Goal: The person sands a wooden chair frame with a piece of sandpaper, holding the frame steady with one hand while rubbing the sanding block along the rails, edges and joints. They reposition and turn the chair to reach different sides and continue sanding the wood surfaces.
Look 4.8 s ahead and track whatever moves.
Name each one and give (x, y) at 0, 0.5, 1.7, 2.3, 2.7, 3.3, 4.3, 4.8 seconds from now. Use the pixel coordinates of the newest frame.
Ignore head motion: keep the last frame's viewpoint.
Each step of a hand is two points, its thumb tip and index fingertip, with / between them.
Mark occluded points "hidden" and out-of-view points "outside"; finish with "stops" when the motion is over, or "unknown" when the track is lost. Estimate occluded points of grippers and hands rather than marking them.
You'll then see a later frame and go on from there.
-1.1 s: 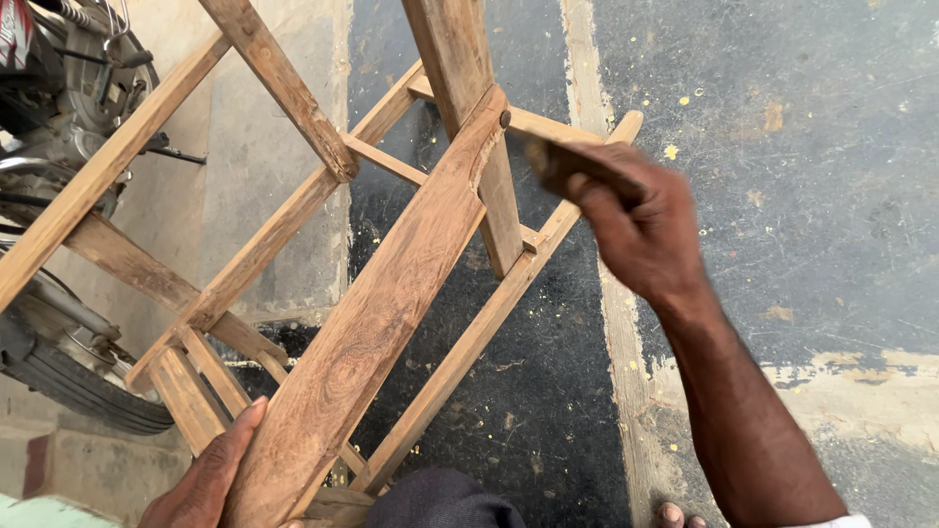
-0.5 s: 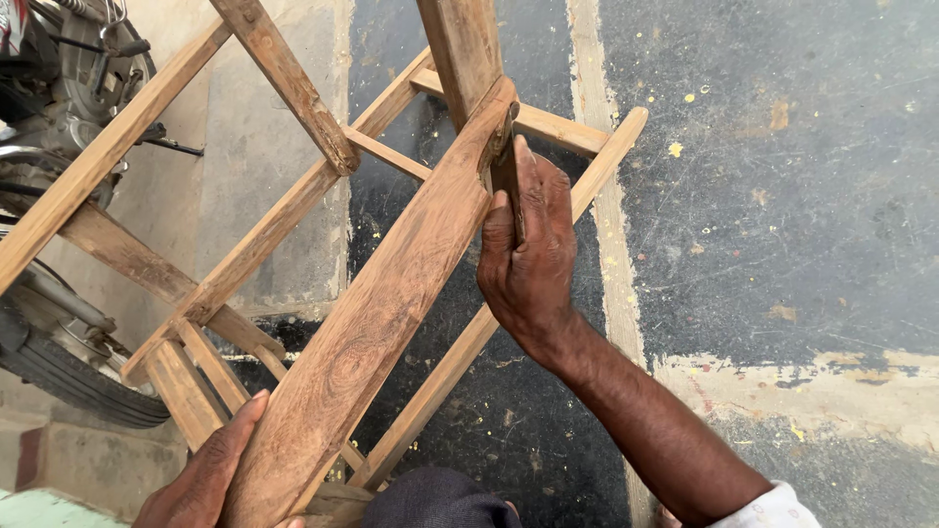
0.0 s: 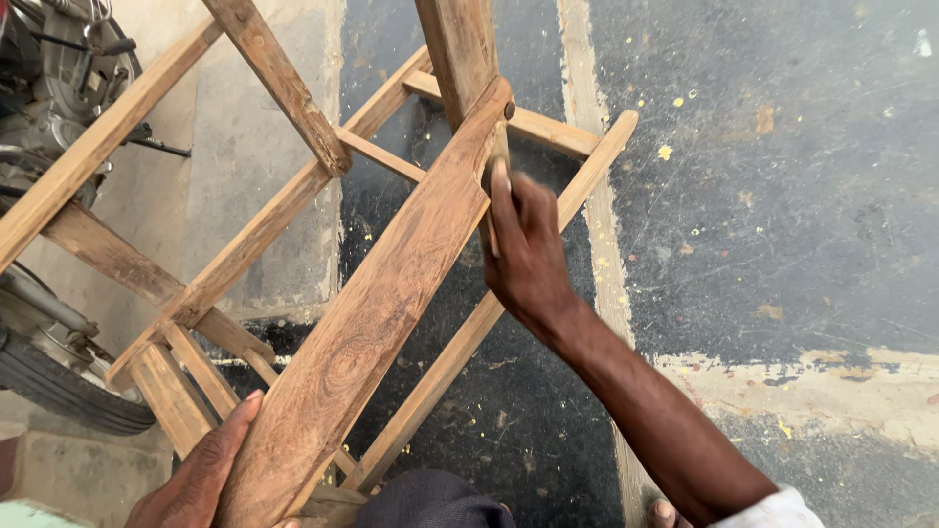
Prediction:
wooden chair frame: (364, 299) (367, 296) (366, 297) (365, 297) (361, 298) (349, 300) (335, 295) (344, 316)
flat brown sanding piece: (497, 183) (531, 157) (584, 174) (534, 158) (640, 200) (520, 161) (645, 248) (561, 289)
left hand: (275, 492)/(250, 397) (298, 508)/(256, 383) (295, 508)/(252, 386) (294, 507)/(251, 387) (291, 506)/(247, 392) (224, 486)/(232, 419) outside/(209, 418) (269, 524)/(231, 407)
right hand: (495, 213)/(494, 165) (541, 173)/(517, 137) (593, 178)/(569, 154) (540, 168)/(513, 141) (652, 199)/(631, 187) (526, 159)/(501, 145) (644, 241)/(632, 231) (580, 275)/(582, 274)

